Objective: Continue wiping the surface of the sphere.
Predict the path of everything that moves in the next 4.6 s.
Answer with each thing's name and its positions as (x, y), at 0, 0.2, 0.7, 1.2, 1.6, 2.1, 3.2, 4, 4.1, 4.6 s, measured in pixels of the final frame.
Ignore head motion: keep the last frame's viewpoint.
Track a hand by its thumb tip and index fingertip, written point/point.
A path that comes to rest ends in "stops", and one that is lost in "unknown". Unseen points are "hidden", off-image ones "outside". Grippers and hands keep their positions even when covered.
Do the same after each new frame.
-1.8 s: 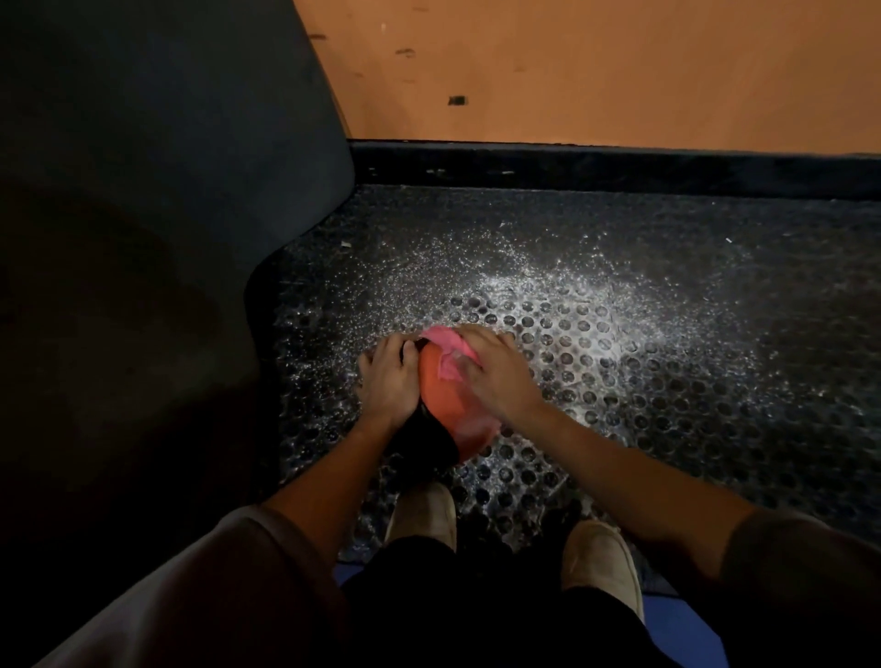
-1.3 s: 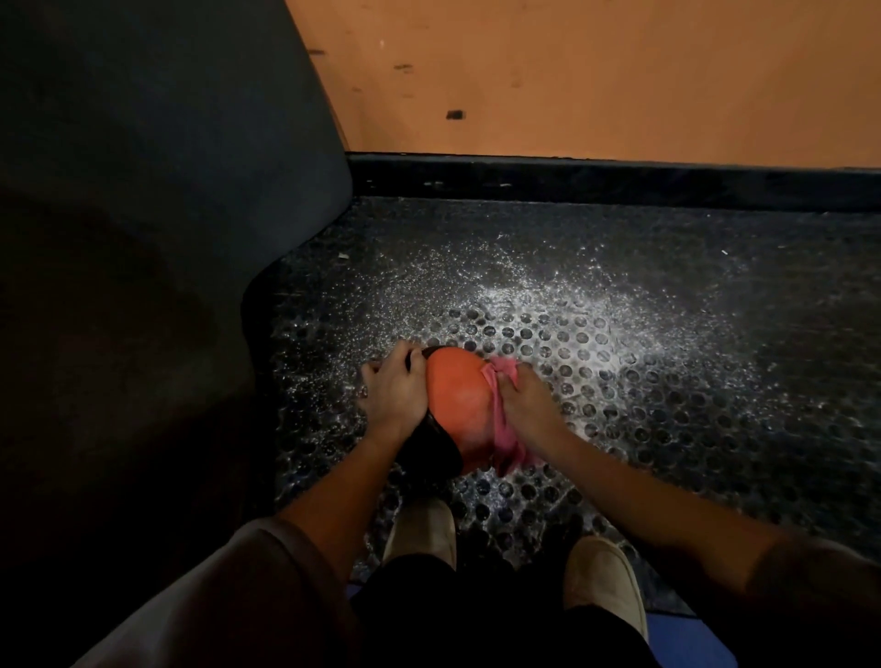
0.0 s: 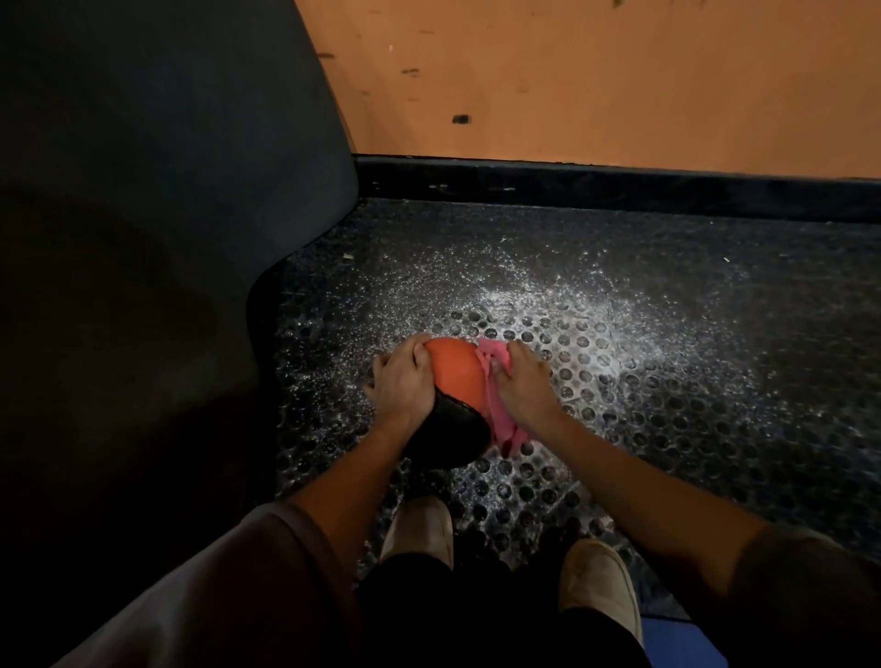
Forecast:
pink cloth: (498, 394) (462, 364) (491, 394) (490, 395) (481, 382) (515, 404) (497, 399) (483, 378) (450, 362) (495, 398)
left hand: (416, 343)/(428, 337) (408, 342)/(421, 338) (415, 354)/(430, 344) (409, 353)/(427, 345) (412, 346)/(427, 345) (432, 356)/(442, 353) (384, 365)/(396, 361) (417, 339)/(418, 336) (413, 342)/(416, 342) (419, 344)/(419, 346)
right hand: (490, 353)/(491, 356) (452, 367)/(455, 340) (481, 348)/(476, 358) (477, 349)/(471, 351) (458, 351)/(468, 350) (506, 355)/(498, 351) (485, 357)/(480, 359) (465, 352)/(469, 358) (446, 369)/(443, 346) (484, 359)/(481, 364)

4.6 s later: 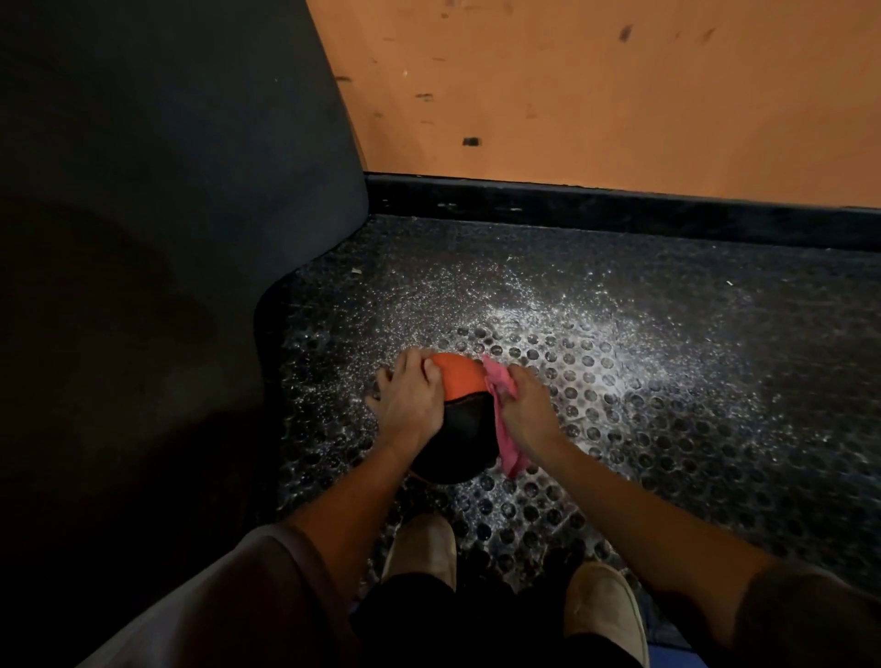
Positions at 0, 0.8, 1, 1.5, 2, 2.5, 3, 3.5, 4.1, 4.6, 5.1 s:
orange and black ball: (450, 417) (442, 444) (442, 452) (451, 460) (457, 465) (455, 474) (462, 487) (462, 488) (461, 481) (467, 477) (460, 486)
pink cloth: (502, 415) (493, 433) (454, 402) (496, 417) (467, 398) (472, 396) (488, 406) (462, 415) (450, 414) (489, 395) (463, 407)
left hand: (427, 359)/(428, 361) (409, 382)/(408, 392) (409, 399)/(403, 396) (442, 411)/(422, 391) (459, 427)/(431, 401) (461, 431)/(431, 403) (479, 460)/(445, 410) (481, 467)/(431, 418) (480, 454)/(428, 412) (488, 450)/(427, 403) (478, 468)/(434, 416)
right hand: (492, 375)/(489, 380) (481, 396)/(480, 389) (445, 406)/(451, 386) (472, 383)/(472, 390) (466, 398)/(462, 403) (469, 399)/(462, 400) (482, 405)/(479, 417) (463, 417)/(456, 422) (446, 413)/(443, 419) (486, 397)/(481, 406) (457, 408)/(454, 420)

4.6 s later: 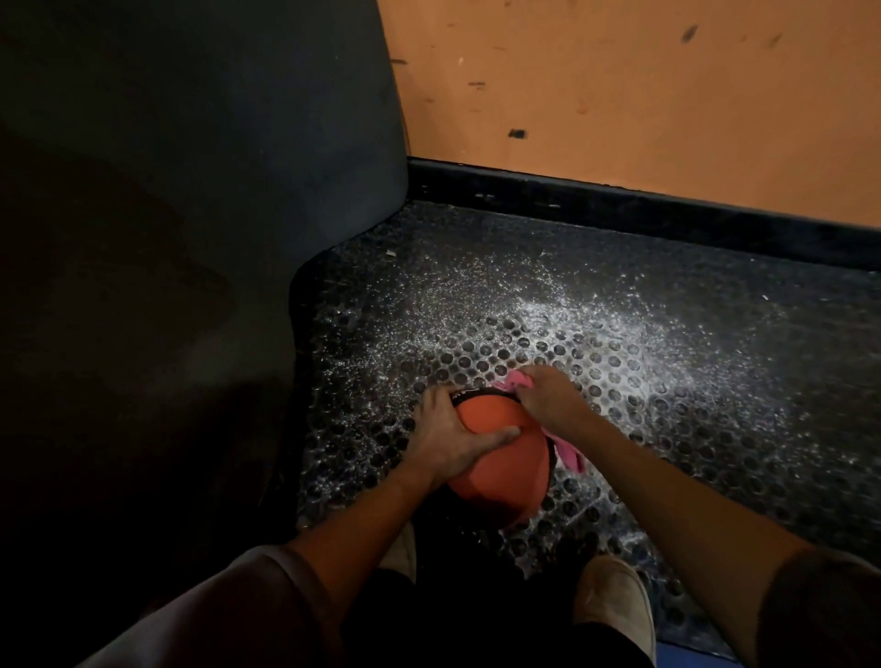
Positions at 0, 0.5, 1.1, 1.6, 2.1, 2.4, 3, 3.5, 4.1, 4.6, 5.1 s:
orange and black ball: (493, 459) (486, 465) (484, 458) (484, 432) (481, 418) (478, 410) (481, 407) (476, 408) (456, 408) (459, 403) (453, 416)
pink cloth: (519, 383) (494, 391) (489, 389) (553, 429) (517, 381) (528, 410) (502, 361) (528, 413) (469, 390) (470, 364) (460, 370)
left hand: (518, 433)/(458, 384) (508, 449)/(464, 397) (506, 429)/(459, 389) (492, 374)/(438, 370) (466, 352)/(479, 357) (450, 347)/(452, 358) (456, 338)/(465, 349) (440, 347)/(447, 357) (426, 344)/(439, 353) (428, 340)/(437, 359) (409, 361)/(420, 366)
right hand: (516, 384)/(510, 393) (489, 391)/(484, 402) (487, 387)/(481, 398) (529, 370)/(519, 384) (509, 371)/(500, 372) (512, 354)/(502, 361) (496, 355)/(489, 356) (511, 361)/(505, 367) (459, 386)/(452, 373) (458, 363)/(459, 357) (453, 368)/(450, 358)

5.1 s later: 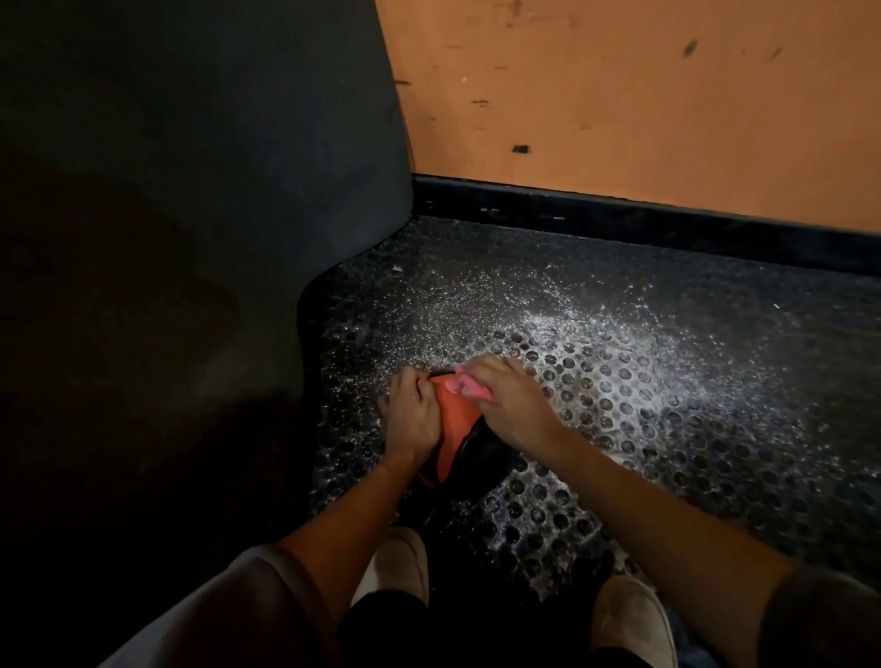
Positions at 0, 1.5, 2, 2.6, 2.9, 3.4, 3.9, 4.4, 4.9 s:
orange and black ball: (463, 434) (477, 449) (477, 449) (478, 456) (474, 456) stops
pink cloth: (469, 387) (492, 392) (537, 444) (499, 397) (491, 407) (508, 408) (496, 410) (476, 410) (505, 406)
left hand: (418, 379)/(429, 383) (451, 392)/(451, 389) (448, 394)/(457, 388) (452, 391)/(447, 392) (445, 389)/(448, 400) (456, 387)/(453, 398) (449, 384)/(454, 397) (444, 382)/(449, 401) (439, 382)/(442, 399)
right hand: (462, 385)/(459, 375) (480, 387)/(483, 393) (500, 386)/(498, 387) (488, 392)/(487, 393) (478, 404)/(476, 406) (494, 404)/(498, 415) (486, 405)/(486, 414) (464, 407)/(474, 416) (493, 401)/(494, 412)

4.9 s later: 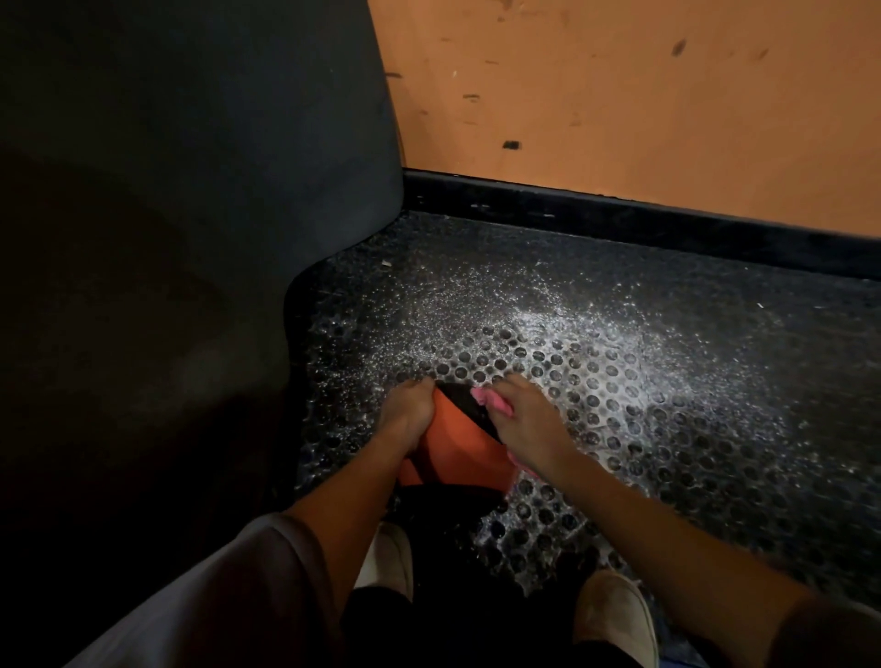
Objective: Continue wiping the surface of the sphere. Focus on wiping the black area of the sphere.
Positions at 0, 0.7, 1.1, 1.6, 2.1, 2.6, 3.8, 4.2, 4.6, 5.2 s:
orange and black ball: (458, 446) (457, 448) (458, 446) (462, 464) (464, 486) (458, 488) (455, 471) (457, 472) (456, 461) (455, 449)
pink cloth: (491, 401) (491, 422) (508, 415) (507, 429) (486, 410) (458, 419) (460, 409) (492, 429) (504, 437) (474, 403)
left hand: (427, 377)/(429, 394) (421, 379)/(422, 391) (421, 380)/(419, 392) (426, 397)/(434, 403) (421, 424)/(424, 430) (434, 417)/(441, 429) (425, 401)/(430, 418) (438, 399)/(441, 405) (437, 391)/(440, 390) (424, 384)/(437, 393)
right hand: (480, 396)/(481, 407) (484, 416)/(476, 412) (499, 402)/(496, 405) (483, 385)/(481, 385) (480, 403)/(474, 403) (452, 418)/(445, 407) (449, 417)/(440, 399) (468, 400)/(467, 393) (484, 392)/(482, 394) (467, 403)/(460, 388)

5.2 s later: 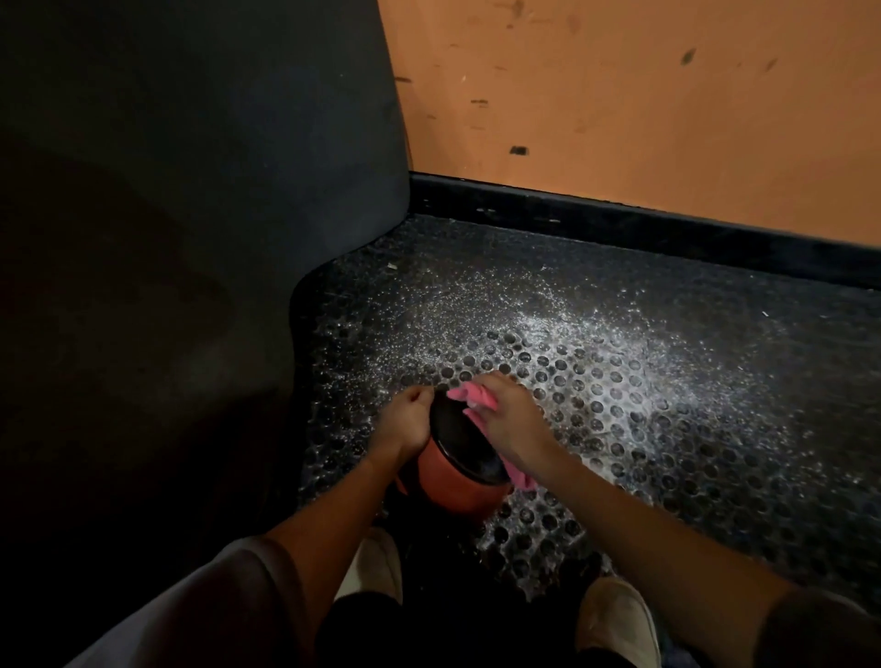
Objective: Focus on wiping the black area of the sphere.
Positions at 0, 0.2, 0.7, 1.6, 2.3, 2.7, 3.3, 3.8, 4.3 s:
orange and black ball: (460, 453) (459, 453) (452, 447) (456, 448) (455, 442) (461, 440) (462, 445) (455, 435) (454, 446)
pink cloth: (479, 408) (511, 447) (446, 416) (465, 410) (445, 393) (461, 384) (510, 424) (473, 398) (476, 417)
left hand: (429, 388)/(442, 397) (425, 387)/(439, 403) (405, 391)/(420, 402) (412, 387)/(420, 395) (407, 390)/(421, 398) (440, 378)/(450, 376) (453, 377)/(449, 385) (439, 373)/(437, 388) (433, 378)/(434, 393)
right hand: (472, 408)/(465, 393) (493, 404)/(487, 400) (438, 424)/(424, 406) (456, 396)/(458, 374) (442, 397)/(449, 365) (453, 392)/(458, 370) (498, 398)/(495, 401) (461, 392)/(456, 389) (466, 428)/(460, 400)

